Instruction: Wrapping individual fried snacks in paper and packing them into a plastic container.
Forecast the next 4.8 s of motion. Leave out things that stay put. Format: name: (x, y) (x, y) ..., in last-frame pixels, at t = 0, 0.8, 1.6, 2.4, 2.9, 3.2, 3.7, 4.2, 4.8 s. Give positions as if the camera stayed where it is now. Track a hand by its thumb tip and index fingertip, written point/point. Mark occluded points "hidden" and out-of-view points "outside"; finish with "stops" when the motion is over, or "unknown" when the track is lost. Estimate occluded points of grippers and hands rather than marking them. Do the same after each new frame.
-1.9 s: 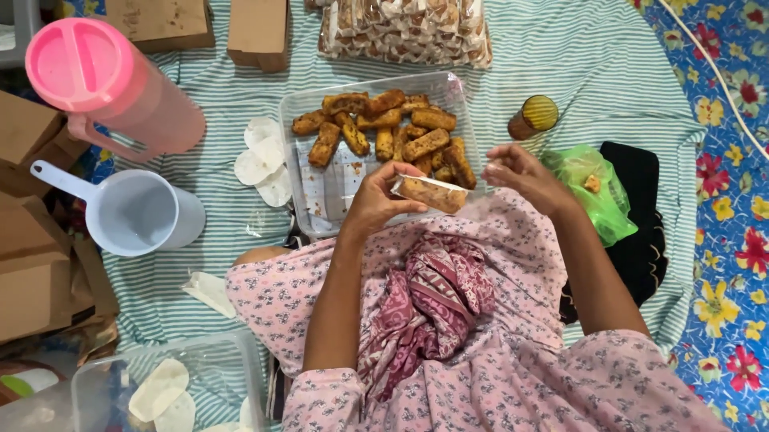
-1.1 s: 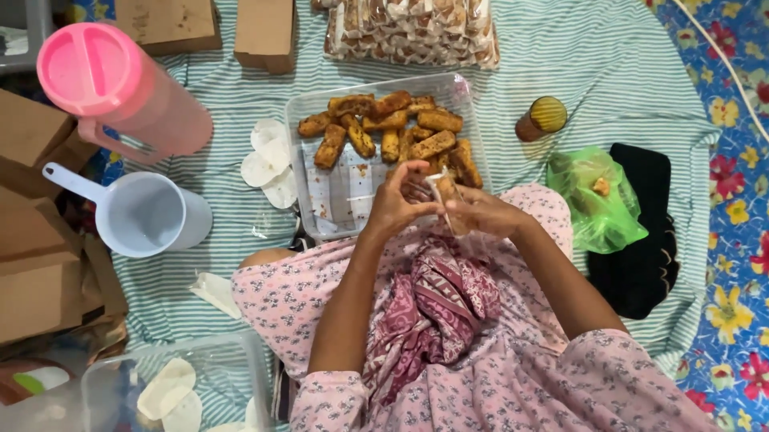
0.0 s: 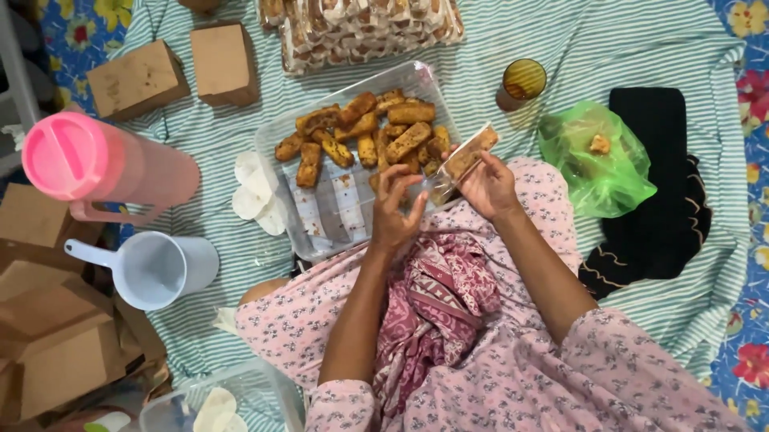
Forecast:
fried snack in white paper and clear plastic sleeve: (469, 155) (459, 161) (457, 164) (454, 164) (454, 164) (458, 162) stops
left hand: (426, 195)/(422, 181) (432, 195)/(433, 174) (433, 193)/(438, 184) (431, 193)/(431, 185) (429, 193)/(426, 186) (421, 191)/(419, 192) (419, 198)/(434, 188) (418, 197)/(437, 184) (425, 197)/(445, 187)
right hand: (486, 150)/(464, 138) (478, 158)/(448, 150) (472, 163)/(441, 156) (448, 182)/(448, 157) stops

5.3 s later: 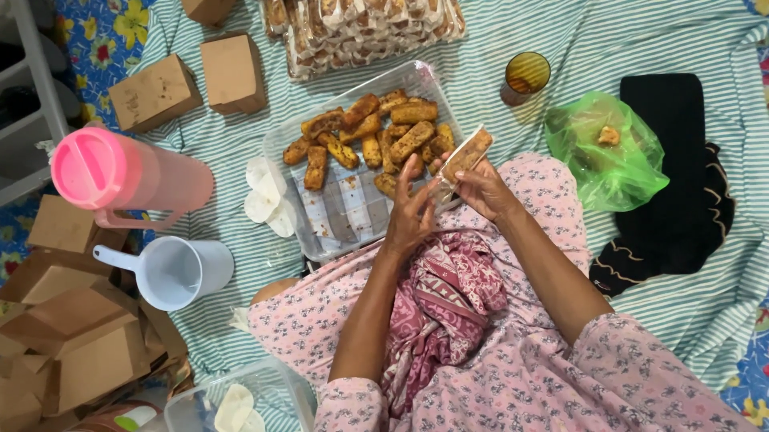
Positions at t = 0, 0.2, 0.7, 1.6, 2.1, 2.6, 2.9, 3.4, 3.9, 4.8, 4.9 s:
left hand: (433, 196)/(443, 177) (433, 196)/(444, 181) (434, 195)/(448, 183) (431, 194)/(445, 184) (432, 193)/(448, 184) (435, 195)/(454, 187) (434, 194)/(448, 189) (435, 195)/(455, 188) (435, 196)/(447, 187) (436, 193)/(432, 180) (434, 194)/(434, 186)

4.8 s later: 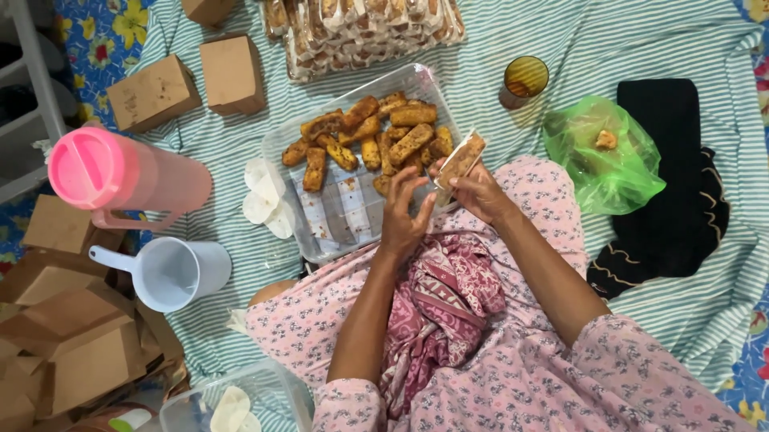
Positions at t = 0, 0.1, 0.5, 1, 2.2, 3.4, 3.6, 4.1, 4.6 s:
fried snack in white paper and clear plastic sleeve: (460, 162) (460, 162) (465, 158) (463, 163) (398, 204) (407, 218) (405, 221) (399, 226) (400, 239)
left hand: (433, 194)/(430, 182) (431, 196)/(431, 188) (426, 198)/(423, 199) (432, 202)/(428, 201) (364, 184)/(352, 165) (372, 195)/(376, 185) (371, 197)/(374, 187) (349, 197)/(356, 192) (349, 194)/(365, 199)
right hand: (451, 180)/(450, 154) (450, 181)/(451, 154) (457, 178)/(459, 152) (450, 183)/(453, 154) (395, 224)/(396, 174) (414, 226)/(402, 203) (415, 228)/(402, 207) (416, 232)/(400, 209) (422, 247)/(402, 228)

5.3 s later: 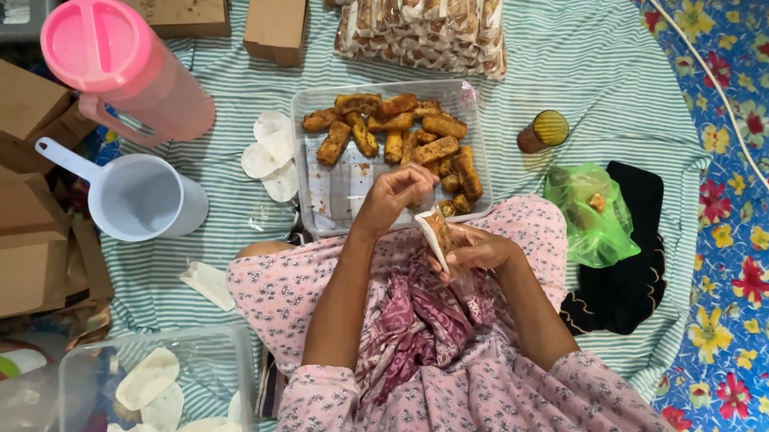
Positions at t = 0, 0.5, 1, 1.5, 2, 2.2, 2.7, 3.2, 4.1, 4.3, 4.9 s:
fried snack in white paper and clear plastic sleeve: (437, 238) (438, 238) (443, 230) (479, 171) (487, 165) (489, 166) (489, 167) (488, 167) (485, 169) (485, 170) (494, 167)
left hand: (430, 186)/(430, 193) (437, 194)/(434, 199) (434, 198)/(430, 201) (425, 169)/(429, 163) (451, 191)/(443, 168) (453, 190)/(448, 168) (455, 193)/(453, 181) (449, 189)/(450, 184) (454, 186)/(453, 183) (456, 186)/(455, 183) (457, 194)/(449, 173)
right hand: (448, 257)/(423, 234) (449, 257)/(424, 236) (453, 249)/(431, 232) (477, 174)/(480, 165) (463, 186)/(479, 160) (462, 189)/(480, 161) (468, 183)/(482, 162) (465, 187)/(485, 162) (459, 191)/(476, 164) (460, 189)/(475, 166) (466, 181)/(484, 163)

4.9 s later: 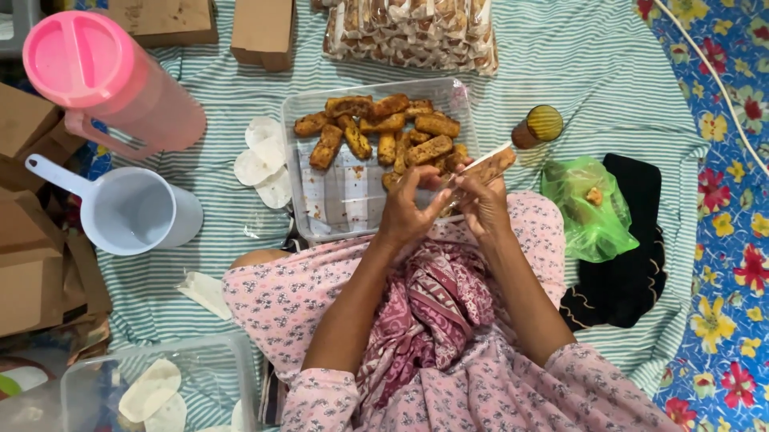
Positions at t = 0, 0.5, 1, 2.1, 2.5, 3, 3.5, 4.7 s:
left hand: (449, 195)/(440, 175) (446, 199)/(447, 184) (454, 196)/(447, 193) (450, 195)/(442, 194) (445, 195)/(446, 179) (442, 192)/(444, 186) (441, 192)/(439, 190) (444, 192)/(445, 185)
right hand: (458, 182)/(476, 163) (461, 178)/(479, 161) (449, 184)/(472, 165) (453, 198)/(473, 168) (454, 195)/(476, 167) (449, 198)/(477, 169) (454, 198)/(482, 171) (455, 193)/(489, 171)

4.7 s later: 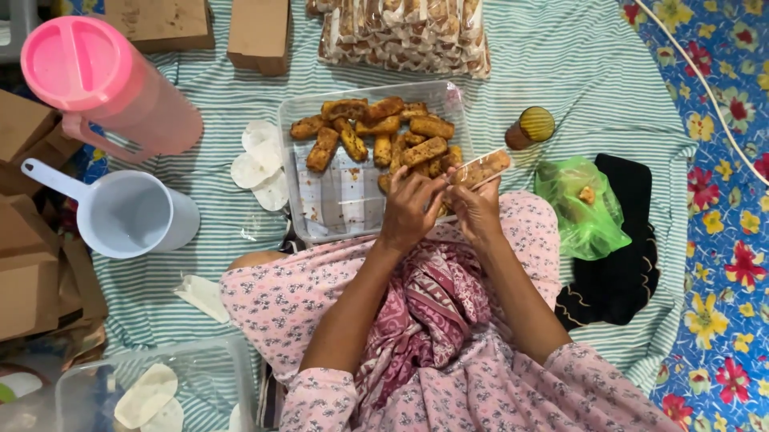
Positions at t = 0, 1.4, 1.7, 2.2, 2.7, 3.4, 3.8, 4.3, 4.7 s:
fried snack in white paper and clear plastic sleeve: (482, 169) (488, 167) (482, 168) (484, 167) (487, 168) (490, 168) (481, 173) (452, 190) (434, 202)
left hand: (441, 190)/(442, 183) (458, 207)/(444, 209) (451, 199)/(441, 186) (444, 203)/(442, 200) (445, 208)/(439, 190) (424, 203)/(431, 188) (439, 223)/(436, 215) (412, 185)/(401, 195) (442, 202)/(428, 160)
right hand: (452, 191)/(485, 169) (460, 183)/(486, 162) (454, 185)/(477, 162) (460, 186)/(480, 163) (460, 189)/(485, 163) (463, 188)/(494, 160) (450, 198)/(490, 164) (434, 230)/(460, 171) (424, 247)/(430, 190)

